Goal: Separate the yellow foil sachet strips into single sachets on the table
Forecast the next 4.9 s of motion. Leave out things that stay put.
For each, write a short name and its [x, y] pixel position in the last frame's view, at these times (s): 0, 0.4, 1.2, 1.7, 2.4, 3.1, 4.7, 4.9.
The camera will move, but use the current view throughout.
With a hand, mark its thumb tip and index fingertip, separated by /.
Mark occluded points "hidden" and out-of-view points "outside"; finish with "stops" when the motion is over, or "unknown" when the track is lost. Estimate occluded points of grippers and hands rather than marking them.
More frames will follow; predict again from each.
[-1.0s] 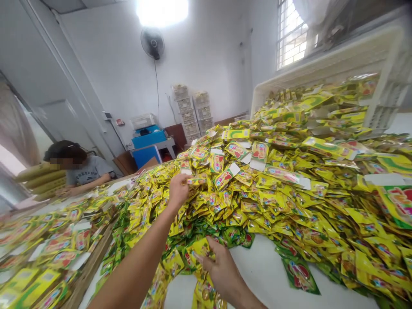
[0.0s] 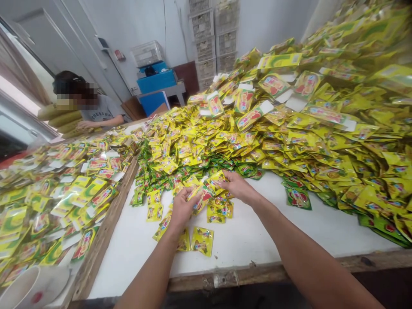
small yellow printed carton: [200, 197] [201, 201] [194, 205] hidden hidden hidden hidden hidden
green and yellow sachet pair: hidden hidden hidden hidden hidden [197, 190] [217, 171] [223, 165]
right hand: [215, 181]/[216, 184] [210, 185]/[212, 183] [197, 197]/[199, 199] [215, 177]/[214, 180] [199, 173]/[198, 176] [202, 188]/[207, 187] [220, 169]/[218, 178] [225, 165]/[228, 174]

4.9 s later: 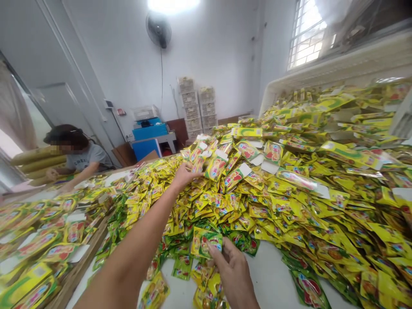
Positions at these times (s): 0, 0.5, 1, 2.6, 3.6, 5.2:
small yellow printed carton: [197, 165] [176, 265] [177, 293] outside hidden hidden
green and yellow sachet pair: [207, 243] [201, 257] [203, 260] hidden hidden hidden
left hand: [204, 174]/[192, 169] [184, 293]/[178, 274] [174, 291]/[179, 283] [172, 297]/[179, 280] unknown
right hand: [209, 244]/[215, 256] [201, 251]/[213, 261] [201, 258]/[218, 263] [184, 282]/[186, 283] [207, 237]/[202, 230] [204, 270]/[214, 275]

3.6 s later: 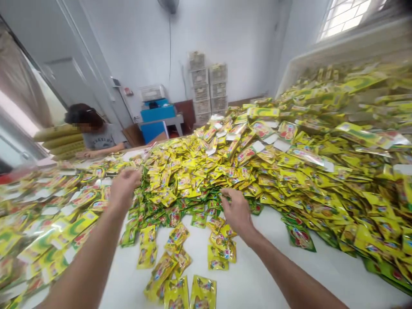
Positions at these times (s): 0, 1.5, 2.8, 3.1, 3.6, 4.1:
small yellow printed carton: hidden hidden [229, 148] [233, 144] [223, 205] [214, 228]
small stack of foil sachets: hidden [219, 216] [227, 211] [230, 209] [247, 192] [233, 212]
right hand: [222, 195]/[218, 191] [219, 217]/[226, 221] unknown

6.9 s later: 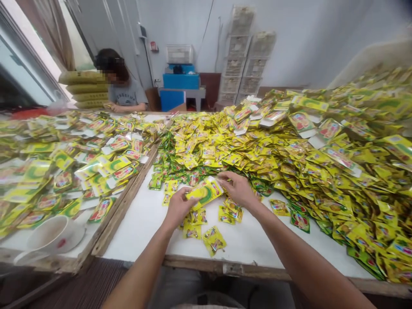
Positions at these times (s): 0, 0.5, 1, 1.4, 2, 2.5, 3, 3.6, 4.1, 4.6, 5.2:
small yellow printed carton: [205, 192] [185, 234] [174, 214] [161, 218] [162, 225] [156, 224] [160, 222] [163, 225] [165, 227] [167, 227] [174, 220]
green foil sachet: hidden hidden hidden [192, 180] [178, 206] [170, 207] [176, 206] [178, 208] hidden hidden hidden
yellow foil sachet: hidden hidden hidden hidden hidden [195, 194] [203, 190] [192, 194] [183, 207] [183, 208] hidden
left hand: [200, 198]/[195, 193] [188, 224]/[194, 230] [175, 207]/[173, 204] [161, 210]/[162, 211] [164, 216]/[166, 215] [158, 215]/[160, 215] [161, 213]/[163, 213] [164, 214]/[166, 215] [165, 217]/[168, 216] [168, 215]/[171, 214] [173, 210]/[176, 209]
right hand: [217, 181]/[214, 177] [203, 217]/[204, 220] [200, 177]/[196, 174] [188, 181]/[190, 184] [174, 207]/[188, 208] [194, 198]/[198, 197] [206, 188]/[200, 187] [191, 195]/[197, 187] [183, 209]/[188, 200] [185, 212]/[196, 213] [175, 221]/[182, 212]

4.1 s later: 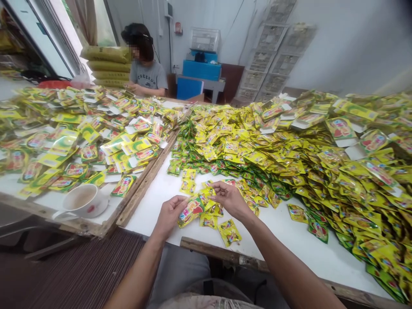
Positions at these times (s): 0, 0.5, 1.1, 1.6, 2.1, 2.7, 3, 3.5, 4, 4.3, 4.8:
small yellow printed carton: [191, 211] [194, 211] [200, 205] [196, 204] hidden hidden hidden hidden hidden hidden hidden
small yellow printed carton: [232, 185] [232, 185] [232, 185] [232, 185] [233, 188] [191, 180] [200, 183] [204, 193] [203, 192] [201, 191] [193, 191]
green foil sachet: hidden hidden hidden hidden hidden [209, 167] [218, 172] [216, 177] [212, 181] [208, 180] [202, 180]
left hand: [189, 202]/[189, 202] [193, 200]/[194, 200] [198, 197]/[198, 196] [203, 202]/[196, 197] [172, 150]/[164, 153] [197, 175]/[190, 171] [206, 185]/[203, 179] [209, 186]/[206, 179] [207, 183]/[205, 178] [205, 182]/[203, 176] [200, 181]/[193, 175]
right hand: [208, 198]/[211, 190] [209, 200]/[220, 203] [200, 207]/[206, 200] [203, 198]/[204, 197] [232, 195]/[238, 185] [221, 169]/[211, 167] [221, 169]/[218, 171] [217, 176]/[219, 178] [216, 181]/[216, 180] [213, 179]/[212, 178] [217, 179]/[220, 175]

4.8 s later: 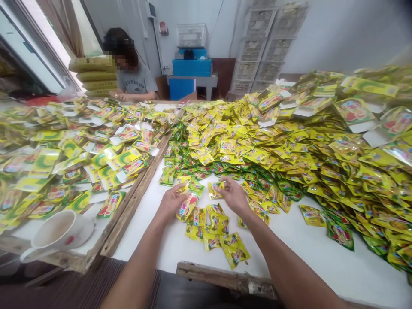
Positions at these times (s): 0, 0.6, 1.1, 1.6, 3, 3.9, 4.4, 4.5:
small yellow printed carton: [187, 205] [192, 208] [194, 209] [196, 213] hidden hidden hidden hidden
yellow foil sachet: [216, 190] [205, 190] [205, 188] [205, 197] hidden hidden hidden hidden
yellow foil sachet: hidden hidden hidden hidden [230, 153] [228, 185] [238, 189] [238, 190]
left hand: [193, 192]/[187, 184] [200, 197]/[197, 185] [200, 196]/[197, 185] [203, 202]/[204, 191] [141, 143]/[107, 131] [182, 182]/[175, 177] [198, 175]/[195, 177] [205, 173]/[201, 176]
right hand: [214, 186]/[217, 181] [208, 186]/[213, 188] [210, 185]/[218, 189] [206, 200]/[215, 199] [230, 159]/[232, 148] [230, 189]/[227, 185] [240, 186]/[238, 184] [240, 186]/[239, 184]

